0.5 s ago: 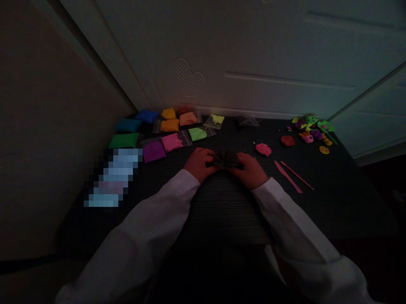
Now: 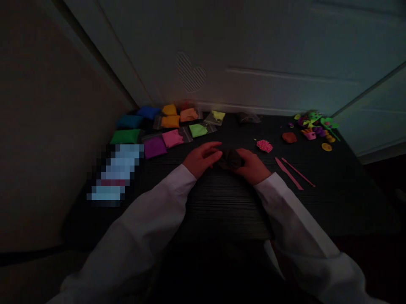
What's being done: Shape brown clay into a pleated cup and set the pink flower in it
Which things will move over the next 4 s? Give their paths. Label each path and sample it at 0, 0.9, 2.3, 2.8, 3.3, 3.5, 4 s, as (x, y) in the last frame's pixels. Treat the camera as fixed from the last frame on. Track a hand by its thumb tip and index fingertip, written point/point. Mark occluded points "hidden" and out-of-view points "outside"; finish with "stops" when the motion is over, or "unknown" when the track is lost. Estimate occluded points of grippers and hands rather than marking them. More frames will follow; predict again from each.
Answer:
pleated brown clay cup: (231, 159) (231, 152) (230, 151) (232, 151) (232, 148) stops
left hand: (222, 153)/(223, 144) (228, 167)/(228, 156) (226, 161)/(225, 155) (225, 158)/(224, 158) (223, 162)/(226, 157) (221, 161)/(227, 158) (225, 163)/(225, 158)
right hand: (228, 168)/(227, 158) (225, 163)/(225, 155) (225, 162)/(225, 154) (225, 162)/(225, 157) (229, 156)/(231, 157) stops

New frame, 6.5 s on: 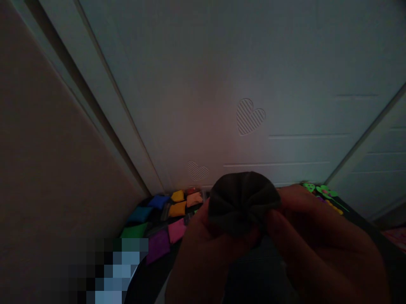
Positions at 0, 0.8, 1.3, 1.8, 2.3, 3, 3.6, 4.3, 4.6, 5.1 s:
pleated brown clay cup: (243, 203) (247, 215) (262, 215) (267, 209) (256, 200) (245, 209) (225, 221) (210, 221) stops
right hand: (263, 216)/(259, 217) (284, 215)/(266, 204) (275, 207)/(265, 203) (278, 200)/(269, 196) (273, 202)/(267, 192) (263, 233)/(263, 225) (256, 240)/(241, 242) (243, 236)/(231, 235) (242, 243)/(233, 227) (243, 242)/(234, 252)

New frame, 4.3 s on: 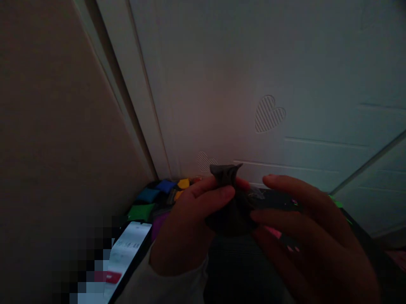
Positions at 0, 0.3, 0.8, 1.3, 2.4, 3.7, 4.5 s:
pleated brown clay cup: (231, 203) (229, 204) (230, 203) (233, 201) (236, 177) (249, 184) (242, 188)
left hand: (236, 184)/(246, 184) (236, 184)/(244, 185) (237, 184)/(246, 185) (233, 183)/(245, 181) (238, 190)/(235, 167) (254, 199)/(249, 184) (241, 201)/(240, 181)
right hand: (261, 221)/(251, 218) (259, 227)/(254, 211) (260, 227)/(252, 234) (265, 222)/(259, 227) (266, 209)/(263, 199) (269, 197)/(268, 190) (272, 205)/(262, 198)

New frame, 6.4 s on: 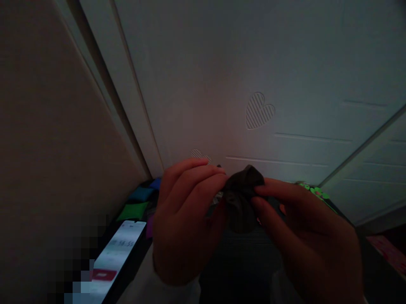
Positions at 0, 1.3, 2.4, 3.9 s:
pleated brown clay cup: (242, 197) (234, 194) (234, 195) (236, 190)
left hand: (229, 192)/(231, 181) (218, 193)/(223, 174) unknown
right hand: (256, 205)/(254, 193) (265, 207)/(274, 189) (265, 212)/(277, 207) (263, 213)/(254, 214)

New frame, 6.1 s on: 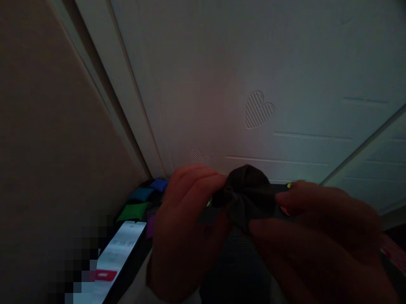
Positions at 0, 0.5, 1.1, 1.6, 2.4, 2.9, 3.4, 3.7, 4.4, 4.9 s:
pleated brown clay cup: (246, 198) (245, 196) (251, 204) (254, 215) (254, 214) (256, 220) (257, 219) (253, 212) (249, 209) (248, 207)
left hand: (229, 197)/(234, 189) (225, 196)/(230, 181) (228, 200)/(234, 190) (224, 212)/(239, 197) (227, 215)/(239, 199) (228, 216)/(244, 200) (227, 211)/(244, 200) (233, 201)/(241, 194) (219, 209)/(237, 190) (226, 209)/(234, 192)
right hand: (250, 235)/(257, 231) (260, 226)/(264, 227) (297, 199)/(292, 181) (271, 210)/(269, 196) (272, 211)/(270, 204) (269, 217)/(266, 205) (279, 216)/(282, 205) (285, 217)/(299, 201) (269, 225)/(271, 210) (273, 224)/(271, 203)

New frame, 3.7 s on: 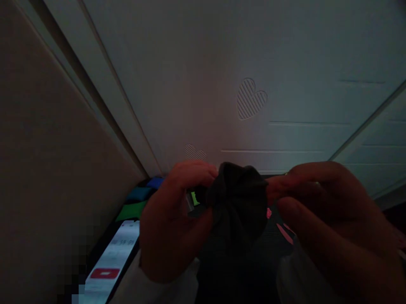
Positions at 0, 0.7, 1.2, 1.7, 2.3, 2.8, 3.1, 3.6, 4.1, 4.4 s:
pleated brown clay cup: (238, 203) (235, 201) (233, 199) (234, 198) (237, 192) (238, 193) (237, 198) (237, 200) (235, 199) (234, 199)
left hand: (218, 193)/(223, 186) (207, 202)/(219, 182) (213, 202)/(217, 184) (219, 200)/(218, 184) (221, 197)/(226, 176) (226, 198)/(232, 178) (230, 202)/(236, 182) (230, 199)/(234, 180) stops
right hand: (271, 206)/(283, 189) (255, 215)/(256, 200) (259, 214)/(255, 192) (262, 206)/(256, 192) (260, 201)/(252, 186) (261, 201)/(252, 190) (261, 203)/(252, 191) (262, 205)/(256, 194) (263, 207)/(258, 190) (253, 210)/(249, 196)

